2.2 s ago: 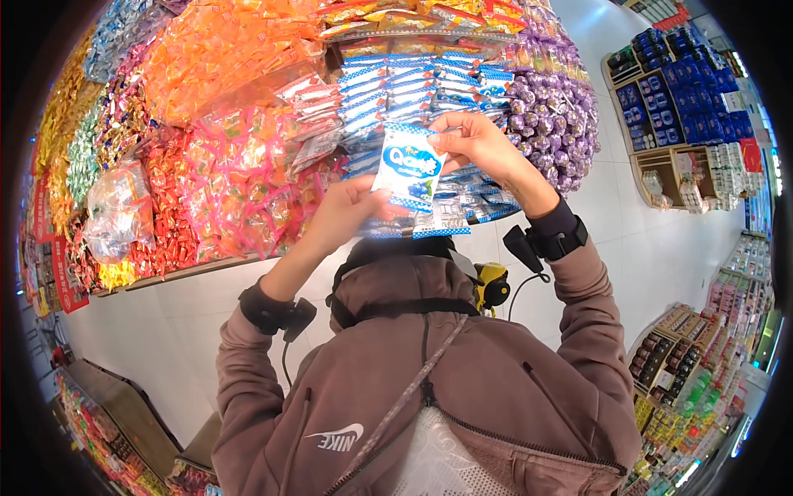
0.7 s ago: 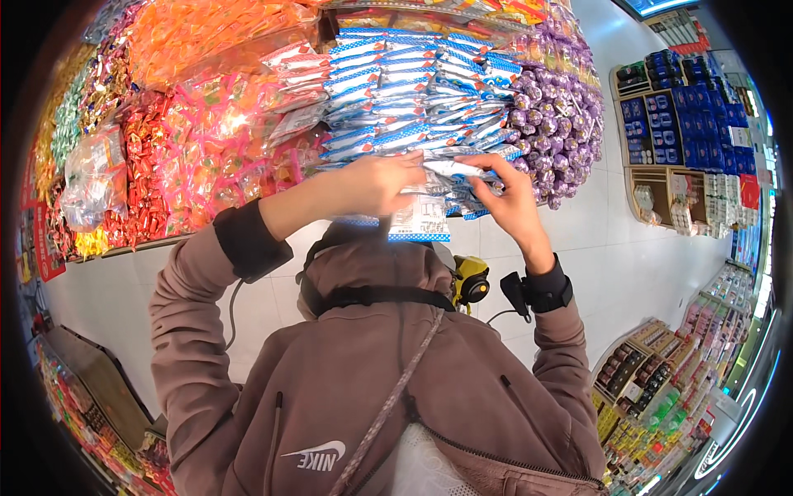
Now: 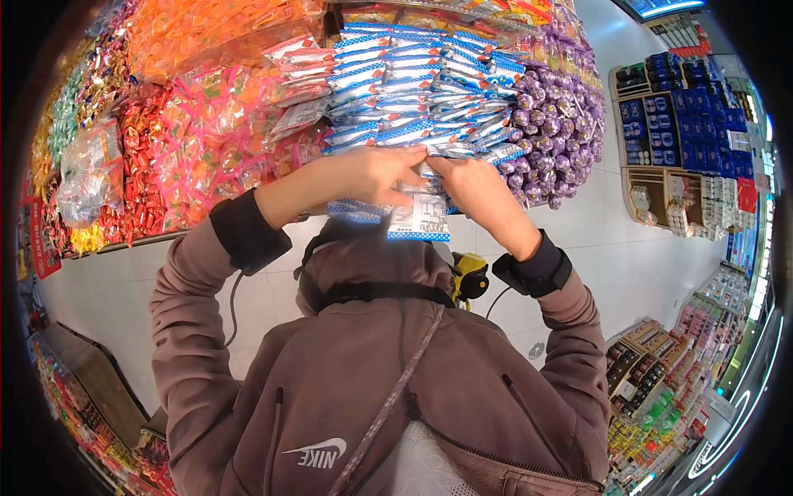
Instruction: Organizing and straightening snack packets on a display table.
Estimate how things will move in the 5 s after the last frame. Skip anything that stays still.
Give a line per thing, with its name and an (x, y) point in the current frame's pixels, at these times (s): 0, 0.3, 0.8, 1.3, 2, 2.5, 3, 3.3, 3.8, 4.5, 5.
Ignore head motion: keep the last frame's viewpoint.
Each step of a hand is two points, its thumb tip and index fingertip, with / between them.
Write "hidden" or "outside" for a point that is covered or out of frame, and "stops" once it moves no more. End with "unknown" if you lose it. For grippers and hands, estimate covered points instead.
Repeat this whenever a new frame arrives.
blue and white QQ candy packet: (431, 166) (429, 167) (419, 165) (416, 162) hidden hidden hidden hidden hidden hidden hidden
left hand: (405, 201)/(420, 179) (412, 194)/(422, 174) (397, 184)/(404, 175) (397, 183)/(406, 174) (405, 173)/(401, 172) (304, 149)/(308, 138) (351, 172)/(357, 161) (353, 171)/(354, 158) (358, 171)/(365, 164) (321, 201)/(335, 173) (354, 124)/(361, 120)
right hand: (449, 174)/(433, 154) (439, 176)/(427, 155) (433, 167)/(420, 157) (440, 169)/(438, 168) (463, 153)/(462, 141) (493, 159)/(491, 143) (477, 160)/(473, 143) (412, 165)/(405, 156) (401, 141)/(411, 140) (433, 150)/(435, 142) (433, 157)/(427, 144)

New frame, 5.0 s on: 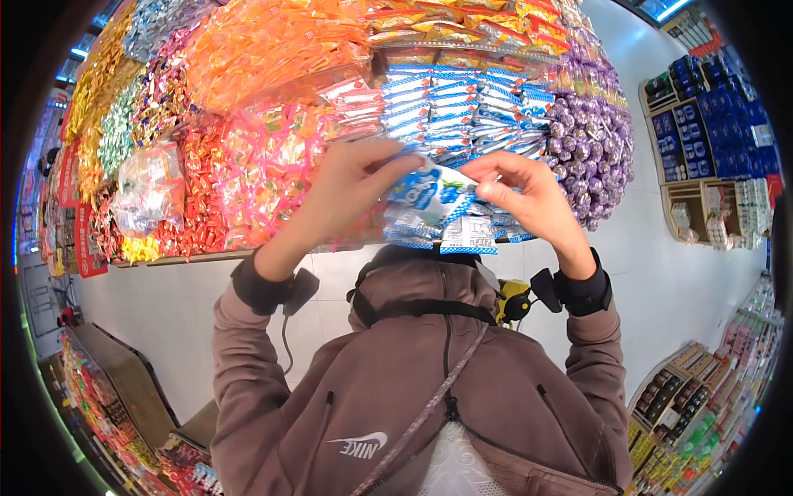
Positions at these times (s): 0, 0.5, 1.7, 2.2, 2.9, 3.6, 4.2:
blue and white QQ candy packet: (432, 192) (462, 180) (500, 140) (492, 150) (478, 158) (486, 210) (539, 173)
left hand: (407, 158)/(412, 155) (468, 133)/(465, 145) (459, 106)/(473, 119) (452, 116)/(468, 131) (439, 125)/(456, 138) (462, 221)/(465, 195) (411, 225)/(416, 210)
right hand: (476, 185)/(470, 175) (479, 204)/(480, 211) (474, 193)/(469, 195) (502, 187)/(490, 195) (505, 187)/(496, 206) (499, 215)/(498, 196) (542, 180)/(547, 166)

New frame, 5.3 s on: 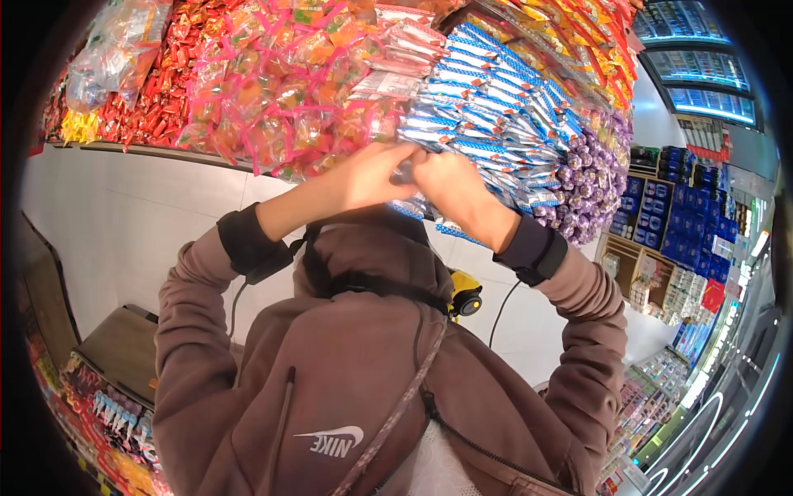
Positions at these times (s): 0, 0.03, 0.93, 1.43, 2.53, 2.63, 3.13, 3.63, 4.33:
blue and white QQ candy packet: (454, 228) (454, 228) (454, 228) (454, 228) (454, 228) (478, 226) (543, 226) (578, 269) (547, 296)
left hand: (414, 188)/(424, 146) (415, 188)/(423, 147) (407, 196)/(418, 150) (414, 164)/(434, 154) (414, 170)/(422, 161) (421, 172)/(430, 159) (480, 191)/(489, 176) (545, 273)/(541, 266) (514, 301)/(515, 288)
right hand: (431, 175)/(427, 165) (430, 172)/(426, 163) (439, 172)/(431, 162) (461, 199)/(456, 184) (484, 242)/(485, 211) (486, 239)/(483, 211) (567, 211)/(553, 210) (604, 248)/(576, 252) (564, 282)/(548, 285)

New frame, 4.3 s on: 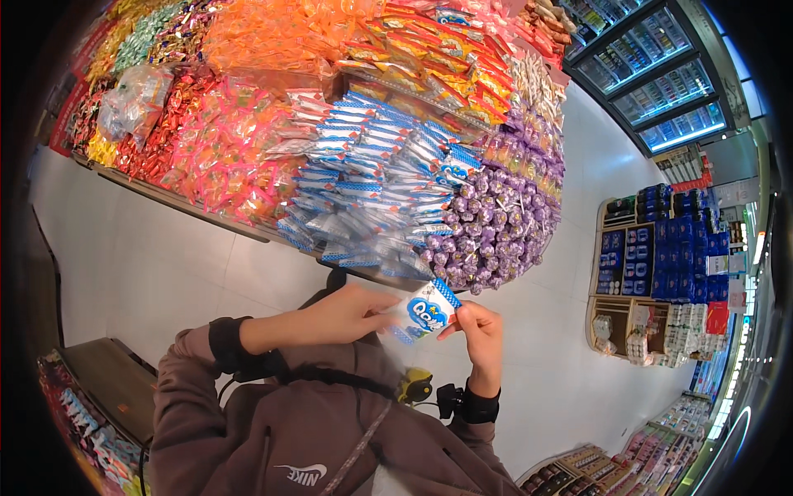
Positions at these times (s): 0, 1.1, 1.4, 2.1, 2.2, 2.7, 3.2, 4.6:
blue and white QQ candy packet: (425, 312) (421, 245) (374, 246) (373, 223) (373, 223) hidden hidden hidden
left hand: (395, 322)/(402, 313) (371, 223)/(384, 210) (370, 214)/(371, 208) (368, 209)/(366, 202) (368, 210)/(365, 203) (368, 211)/(363, 202) (351, 234)/(351, 219) (416, 85)/(424, 71)
right hand: (462, 306)/(446, 313) (434, 257)/(442, 242) (407, 261)/(395, 240) (393, 231)/(389, 224) (392, 230)/(390, 227) (391, 235)/(388, 225) (424, 273)/(428, 265) (489, 238)/(484, 230)

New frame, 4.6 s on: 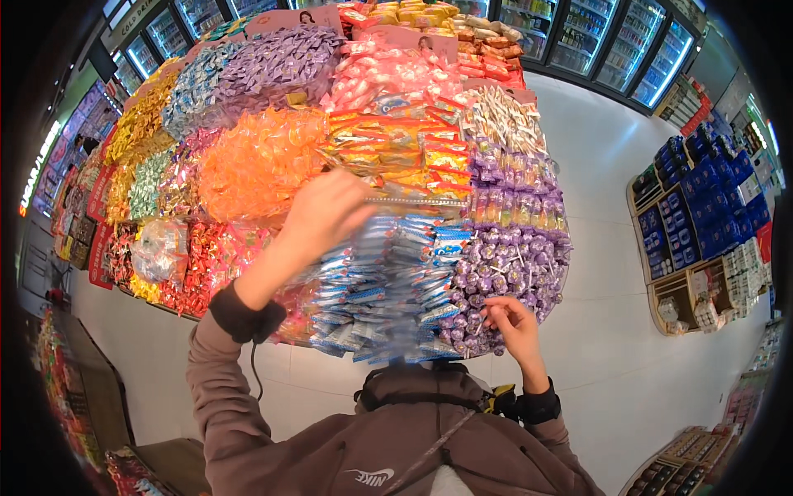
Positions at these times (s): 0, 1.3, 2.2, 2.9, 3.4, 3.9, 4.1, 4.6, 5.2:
yellow and red candy packet: (389, 107) (408, 102) (455, 239) (476, 243) (466, 255) stops
left hand: (369, 207)/(369, 193) (397, 90)/(395, 86) (448, 202)/(458, 213) (451, 198)/(472, 206) (445, 234)/(456, 240) (446, 234)/(458, 243) (446, 234)/(459, 244) (446, 234)/(460, 244) (446, 240)/(454, 246)
right hand: (492, 306)/(486, 299) (499, 280)/(494, 273) (479, 272)/(464, 269) (477, 269)/(467, 259) (469, 273)/(463, 268) (470, 276)/(463, 273) stops

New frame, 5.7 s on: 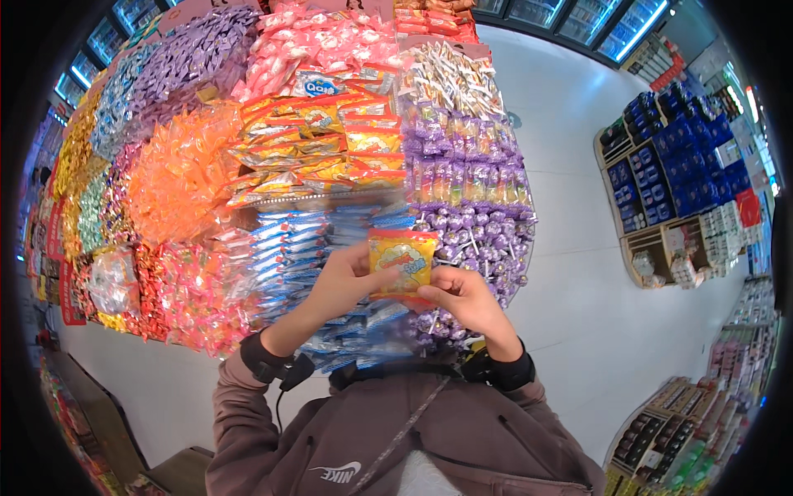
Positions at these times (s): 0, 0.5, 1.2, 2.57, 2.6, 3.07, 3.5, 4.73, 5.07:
yellow and red candy packet: (401, 263) (414, 255) (413, 238) (403, 241) stops
left hand: (396, 271)/(400, 249) (407, 277)/(411, 250) (395, 263)/(403, 236) (371, 241)/(390, 236) (370, 240)/(390, 234) (360, 233)/(383, 237) unknown
right hand: (420, 288)/(413, 286) (435, 278)/(424, 276) (443, 264)/(431, 265) (434, 266)/(423, 272) stops

